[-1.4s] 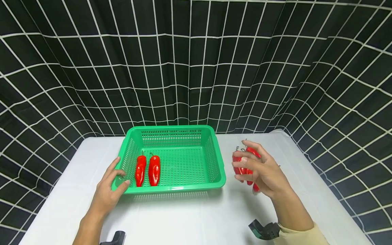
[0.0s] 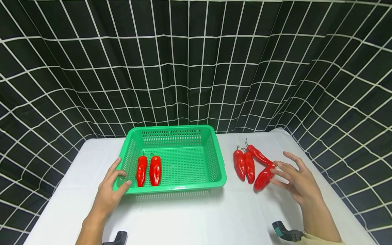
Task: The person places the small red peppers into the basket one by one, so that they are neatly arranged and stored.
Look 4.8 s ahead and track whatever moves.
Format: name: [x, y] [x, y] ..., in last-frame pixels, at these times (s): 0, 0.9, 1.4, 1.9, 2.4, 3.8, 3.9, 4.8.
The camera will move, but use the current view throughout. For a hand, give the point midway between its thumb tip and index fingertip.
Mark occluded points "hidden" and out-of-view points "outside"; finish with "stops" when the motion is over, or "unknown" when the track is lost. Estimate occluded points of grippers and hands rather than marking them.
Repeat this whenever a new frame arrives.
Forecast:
small red pepper: [264, 178] [264, 178] [264, 178] [264, 178] [264, 179] [275, 178] [276, 177] [272, 173]
right hand: [285, 155] [281, 169] [278, 170] [273, 169] [271, 170] [283, 168] [283, 166] [277, 153]

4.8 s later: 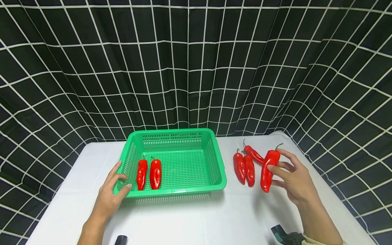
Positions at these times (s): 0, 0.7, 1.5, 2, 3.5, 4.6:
small red pepper: [269, 170] [250, 165] [227, 161] [216, 161] [180, 165] [169, 171]
right hand: [276, 155] [256, 149] [233, 146] [221, 146] [182, 154] [171, 162]

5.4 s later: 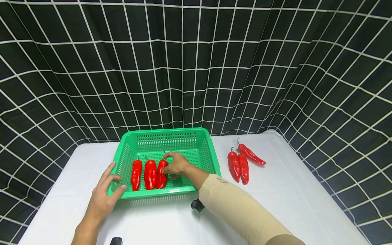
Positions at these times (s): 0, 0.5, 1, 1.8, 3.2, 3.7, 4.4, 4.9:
right hand: [167, 165] [165, 163] [165, 160] [172, 159] [204, 148] [225, 137] [243, 134] [251, 136]

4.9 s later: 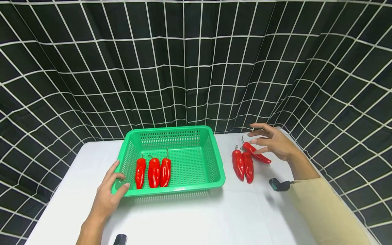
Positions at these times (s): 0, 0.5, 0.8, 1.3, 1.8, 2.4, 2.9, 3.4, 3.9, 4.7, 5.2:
small red pepper: [257, 154] [257, 154] [257, 154] [257, 154] [254, 153] [254, 153] [257, 151] [263, 151] [268, 151] [267, 150] [262, 152]
right hand: [255, 134] [259, 135] [261, 135] [259, 143] [255, 145] [254, 147] [260, 145] [266, 143] [272, 142] [274, 140] [268, 139]

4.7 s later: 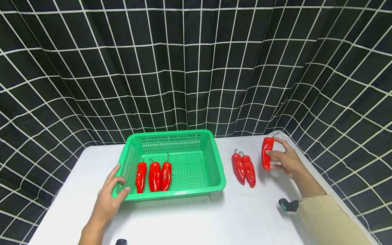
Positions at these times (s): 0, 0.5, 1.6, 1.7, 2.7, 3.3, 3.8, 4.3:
small red pepper: [266, 153] [261, 155] [231, 155] [227, 156] [197, 162] [189, 164] [184, 164] [181, 168]
right hand: [274, 143] [268, 142] [237, 144] [233, 144] [202, 150] [192, 152] [187, 153] [184, 159]

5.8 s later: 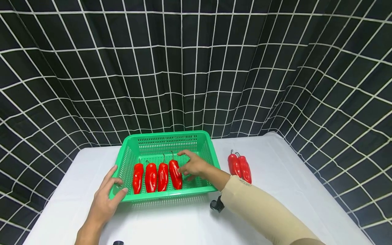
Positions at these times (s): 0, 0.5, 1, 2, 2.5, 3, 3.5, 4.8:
right hand: [181, 163] [185, 159] [193, 155] [218, 154] [232, 153] [241, 152] [251, 150] [250, 160]

